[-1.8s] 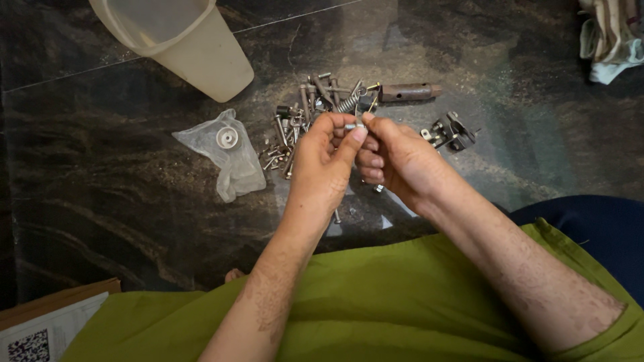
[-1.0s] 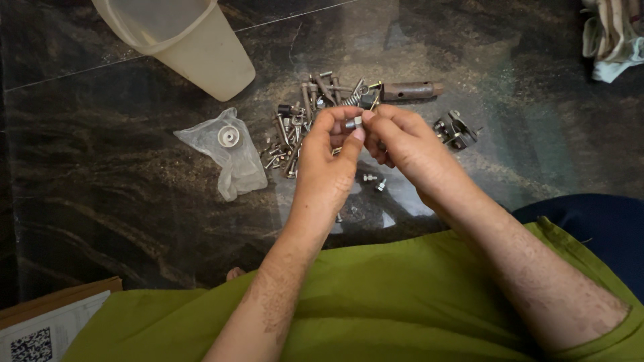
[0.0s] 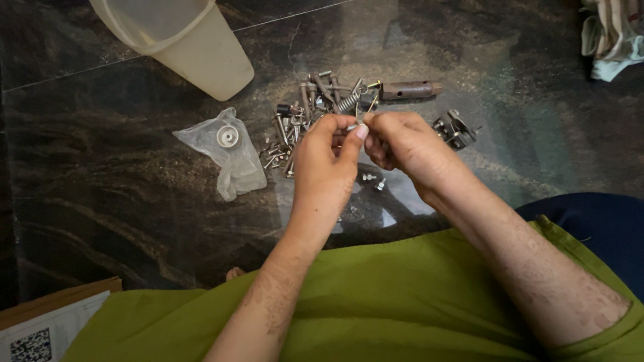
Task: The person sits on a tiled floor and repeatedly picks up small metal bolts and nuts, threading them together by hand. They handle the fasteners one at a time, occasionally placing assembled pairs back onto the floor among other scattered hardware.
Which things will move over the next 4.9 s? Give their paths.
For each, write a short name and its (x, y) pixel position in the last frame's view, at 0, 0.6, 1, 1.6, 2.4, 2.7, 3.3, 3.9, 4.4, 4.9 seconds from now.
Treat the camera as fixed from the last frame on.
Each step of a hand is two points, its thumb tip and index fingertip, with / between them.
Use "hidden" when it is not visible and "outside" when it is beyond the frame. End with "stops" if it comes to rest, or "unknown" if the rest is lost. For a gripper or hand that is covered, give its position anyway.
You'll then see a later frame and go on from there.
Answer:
short silver hex bolt with nut: (356, 127) (355, 126) (357, 128) (358, 128) (358, 128) (359, 130) (380, 133) (389, 150) stops
left hand: (360, 130)/(354, 126) (363, 132)/(359, 119) (362, 138)/(362, 119) (357, 141)/(359, 118) (352, 139)/(359, 120) (342, 151)/(353, 119) (341, 156)/(353, 107) (343, 151)/(355, 109) stops
right hand: (372, 120)/(368, 143) (364, 117)/(367, 142) (367, 121)/(376, 146) (375, 126)/(367, 130) (374, 121)/(370, 131) (372, 124)/(367, 129) (383, 133)/(385, 127) (402, 146)/(398, 143) (402, 144)/(394, 143) (404, 143)/(392, 142)

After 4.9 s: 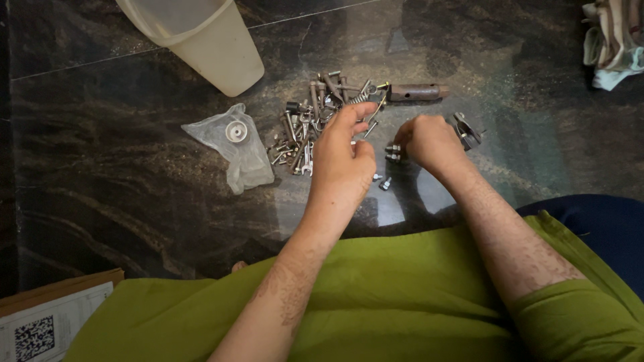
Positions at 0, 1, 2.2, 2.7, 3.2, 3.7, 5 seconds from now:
short silver hex bolt: (377, 177) (377, 177) hidden hidden hidden (363, 150) (382, 123)
silver hex nut: (376, 177) (376, 177) hidden hidden hidden (362, 150) (378, 125)
left hand: (359, 145)/(371, 107) (360, 145)/(373, 106) (356, 147)/(372, 107) (358, 147)/(373, 108) (353, 152)/(374, 110) (367, 156)/(350, 129) (375, 124)/(366, 117)
right hand: (411, 143)/(398, 141) (390, 160)/(406, 155) (376, 181)/(372, 169) (382, 182)/(379, 170) (380, 182)/(373, 170) (372, 153)/(369, 145) (383, 124)/(379, 119)

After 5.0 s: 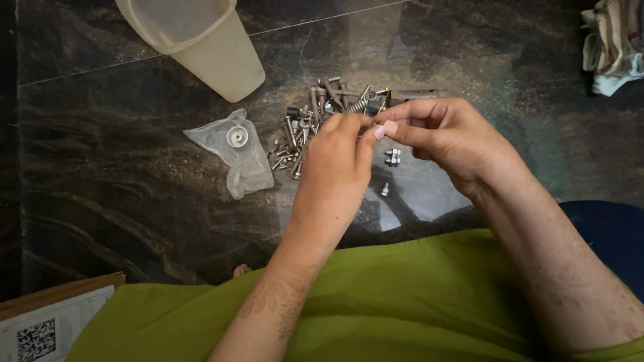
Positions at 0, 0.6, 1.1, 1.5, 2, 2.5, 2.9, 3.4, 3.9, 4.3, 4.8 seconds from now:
short silver hex bolt: (382, 129) (376, 133) (376, 129) (376, 123) (377, 127) (373, 123) (379, 115) (378, 118) (381, 119) (377, 118) (381, 122)
silver hex nut: (379, 130) (377, 132) (376, 129) (376, 123) (375, 126) (373, 123) (374, 116) stops
left hand: (376, 129)/(367, 122) (380, 140)/(377, 117) (383, 135)/(377, 120) (377, 131)/(367, 124) (373, 130)/(373, 117) (375, 129)/(371, 118) (376, 123)/(371, 119) (375, 121)/(370, 117) (376, 122)/(371, 120) (373, 119)/(368, 118) (371, 117)/(367, 127)
right hand: (385, 128)/(381, 123) (382, 120)/(385, 134) (386, 120)/(388, 132) (389, 125)/(385, 117) (401, 97)/(388, 130) (384, 113)/(390, 142) (386, 119)/(380, 113) (397, 104)/(383, 105) (392, 104)/(394, 132) (385, 119)/(382, 114) (385, 137)/(386, 117)

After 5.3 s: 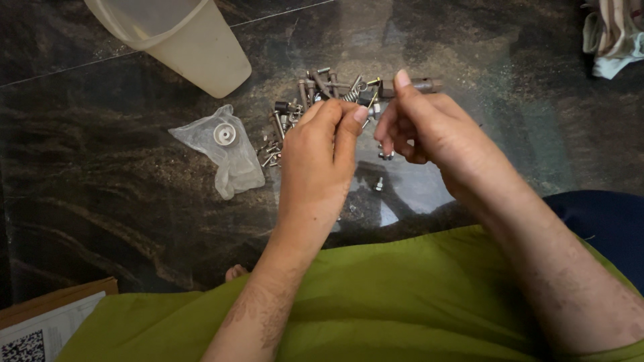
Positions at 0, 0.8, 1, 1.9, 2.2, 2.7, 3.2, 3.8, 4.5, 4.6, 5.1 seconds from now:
right hand: (402, 74)/(386, 143) (379, 96)/(383, 134) (377, 106)/(381, 127) (387, 86)/(366, 111) (402, 75)/(381, 130) (381, 107)/(383, 113) (380, 126)/(379, 108) (388, 96)/(378, 130) (383, 111)/(378, 109) (382, 116)/(376, 103) (384, 111)/(377, 97)

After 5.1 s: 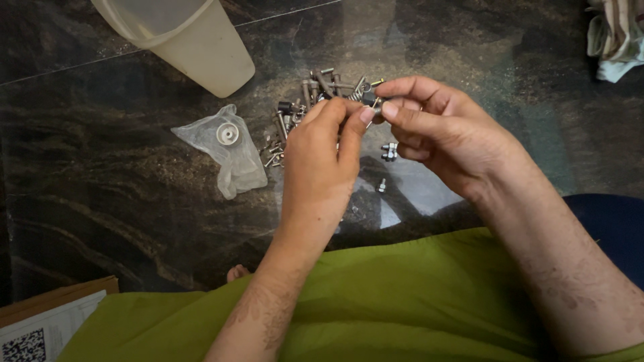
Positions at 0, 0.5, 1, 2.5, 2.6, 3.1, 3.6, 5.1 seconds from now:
left hand: (367, 111)/(362, 116) (365, 110)/(363, 114) (364, 107)/(367, 121) (370, 128)/(369, 108) (370, 128)/(369, 106) (369, 125)/(366, 107) (369, 110)/(369, 133) (370, 114)/(372, 128)
right hand: (388, 109)/(381, 96) (388, 116)/(394, 97) (392, 122)/(419, 117) (388, 110)/(390, 109) (389, 119)/(386, 105) (386, 126)/(390, 102) (387, 124)/(384, 101) (391, 98)/(406, 138)

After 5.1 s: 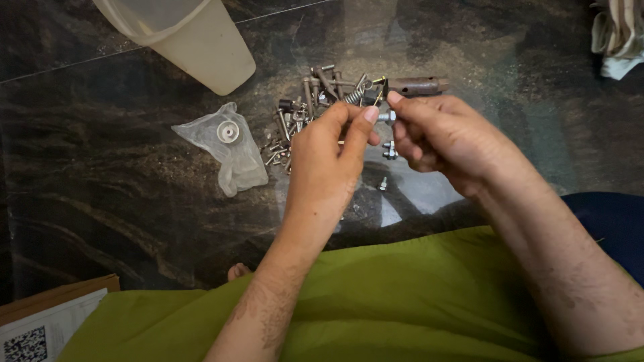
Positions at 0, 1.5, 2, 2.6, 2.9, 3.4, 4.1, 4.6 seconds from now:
short silver hex bolt: (387, 117) (378, 110) (378, 110) (376, 106) (384, 99) (393, 89) (386, 102) (386, 101)
left hand: (370, 113)/(372, 127) (365, 102)/(364, 123) (362, 103)/(363, 125) (361, 100)/(362, 120) (354, 101)/(359, 108) (334, 99)/(360, 102) (332, 92)/(348, 104) (344, 100)/(343, 109)
right hand: (392, 97)/(406, 137) (388, 108)/(390, 121) (386, 120)/(377, 103) (383, 111)/(378, 100) (385, 108)/(381, 96) (398, 98)/(383, 90) (392, 98)/(389, 98) (392, 100)/(390, 98)

